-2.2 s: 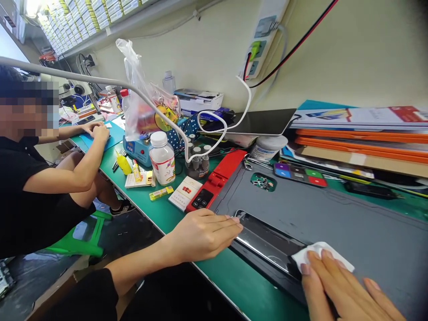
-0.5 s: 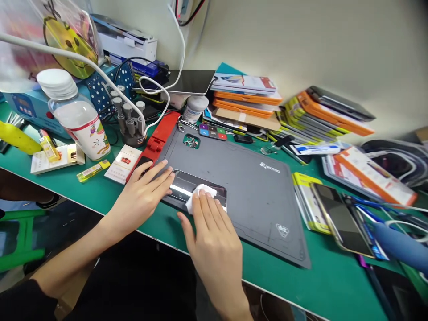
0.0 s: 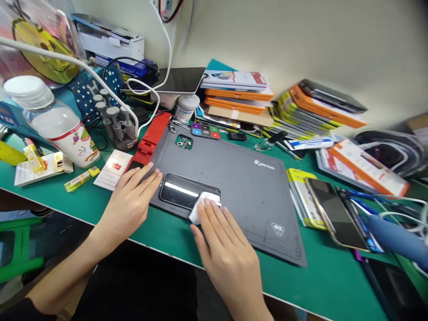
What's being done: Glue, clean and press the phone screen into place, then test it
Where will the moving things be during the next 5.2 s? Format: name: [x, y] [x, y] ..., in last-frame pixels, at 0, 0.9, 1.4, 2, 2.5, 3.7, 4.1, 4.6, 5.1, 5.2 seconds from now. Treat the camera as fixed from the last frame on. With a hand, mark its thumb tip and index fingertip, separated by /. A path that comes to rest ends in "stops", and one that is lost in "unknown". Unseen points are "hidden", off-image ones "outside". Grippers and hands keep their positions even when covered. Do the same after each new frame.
white cleaning wipe: [203, 205] [219, 204] [221, 208] [266, 205] stops
left hand: [146, 190]/[170, 175] [152, 189]/[169, 178] [152, 193]/[172, 185] [156, 196]/[170, 185] [165, 197]/[172, 183] [164, 200]/[175, 187] [165, 197]/[174, 185] [164, 197]/[184, 183] [163, 199]/[179, 186] [164, 198]/[174, 188]
right hand: [195, 226]/[200, 203] [213, 223]/[218, 202] [229, 228]/[224, 212] [214, 208]/[223, 180] [207, 213]/[218, 188] [211, 215]/[221, 192] [215, 213]/[227, 188] [215, 212]/[230, 186] [214, 213]/[219, 189] [214, 213]/[218, 189]

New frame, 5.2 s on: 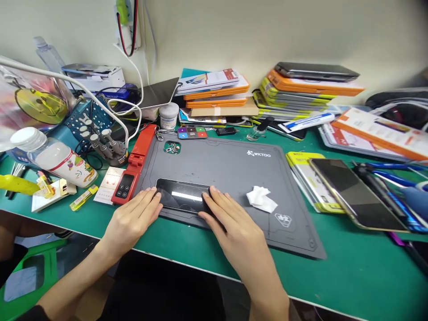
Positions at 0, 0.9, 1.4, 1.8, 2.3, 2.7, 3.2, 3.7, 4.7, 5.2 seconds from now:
left hand: [156, 206]/[162, 195] [157, 206]/[160, 194] [156, 207]/[160, 197] [148, 204]/[160, 196] [150, 205]/[160, 197] [150, 205]/[161, 197] [151, 205]/[163, 196] [143, 206]/[165, 200] [152, 195]/[166, 178] [156, 199]/[171, 170]

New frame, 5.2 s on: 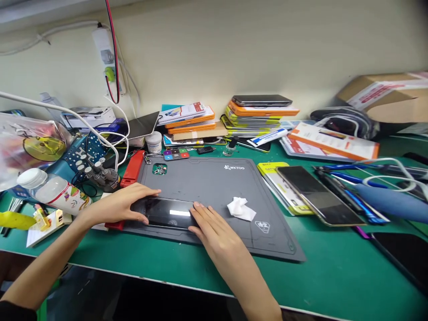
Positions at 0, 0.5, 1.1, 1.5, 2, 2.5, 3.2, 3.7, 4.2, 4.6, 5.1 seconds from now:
white cleaning wipe: [241, 210] [241, 210] [241, 210] [241, 210] [241, 210] [237, 206] [217, 219] [184, 225] [191, 228] [149, 214] [158, 212]
clear glass screen protector: [170, 212] [170, 213] [174, 209] [175, 211] [174, 207] [183, 185] [179, 182] stops
left hand: [148, 220]/[160, 192] [152, 225]/[164, 193] [153, 220]/[160, 189] [153, 219]/[164, 194] [155, 217]/[163, 199] [166, 178]/[165, 182] [154, 180]/[156, 171] [136, 207]/[141, 197] [132, 207]/[139, 205] [130, 205]/[137, 205] [124, 209]/[125, 219]
right hand: [192, 227]/[189, 209] [195, 229]/[190, 206] [192, 228]/[198, 198] [194, 227]/[197, 197] [201, 221]/[201, 197] [237, 215]/[234, 199] [220, 231]/[212, 222] [183, 239]/[173, 224] [189, 239]/[180, 224] [151, 226]/[145, 211] [155, 227]/[153, 210]

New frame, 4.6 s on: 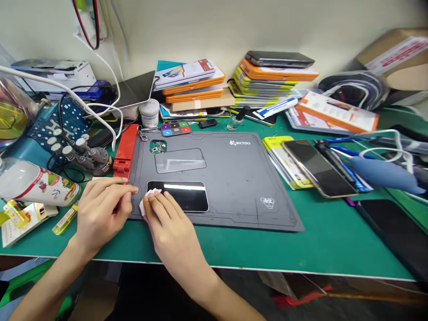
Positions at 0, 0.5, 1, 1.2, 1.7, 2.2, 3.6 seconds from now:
white cleaning wipe: [148, 201] [158, 196] [190, 200] [194, 184] [188, 191] [175, 199] [144, 215]
left hand: [127, 194]/[136, 193] [120, 199]/[123, 210] [125, 201]/[128, 212] [121, 218]/[123, 229] [118, 228]/[119, 244] [102, 229]/[105, 247] [104, 223]/[108, 238]
right hand: [154, 214]/[145, 199] [158, 215]/[155, 197] [189, 214]/[185, 195] [183, 208]/[187, 186] [174, 217]/[183, 191] [165, 222]/[171, 193] [132, 229]/[143, 200]

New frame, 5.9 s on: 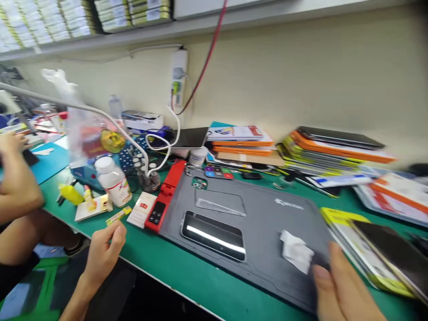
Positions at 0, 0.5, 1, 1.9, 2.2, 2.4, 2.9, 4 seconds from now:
white cleaning wipe: [296, 251] [289, 233] [302, 241] [292, 241] [288, 252] [290, 255] [298, 254] [309, 246]
yellow squeeze bottle: [71, 193] [71, 193] [71, 193] [71, 193] [71, 193] [71, 193] [71, 193] [203, 224]
left hand: [119, 227]/[117, 246] [143, 223]/[141, 230] [146, 223]/[141, 232] [147, 224]/[140, 244] [139, 236]/[139, 243] [113, 224]/[114, 219] [77, 199]/[55, 194] [193, 225]/[206, 216]

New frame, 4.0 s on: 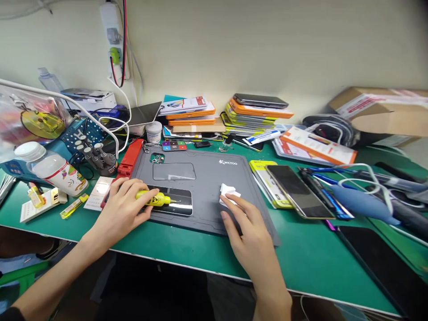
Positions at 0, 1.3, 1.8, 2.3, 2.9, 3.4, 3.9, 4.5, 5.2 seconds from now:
white cleaning wipe: [229, 195] hidden [211, 206] [181, 207] [175, 204] [176, 207] [169, 209] [158, 202] [148, 195]
yellow squeeze bottle: [153, 198] [31, 214] outside outside stops
left hand: [148, 201]/[158, 191] [49, 219]/[34, 211] [9, 207]/outside [74, 223]/[76, 214] [160, 215]/[153, 190] [135, 206]/[138, 193] [127, 203]/[130, 185] [124, 202]/[121, 181] [125, 201]/[122, 182]

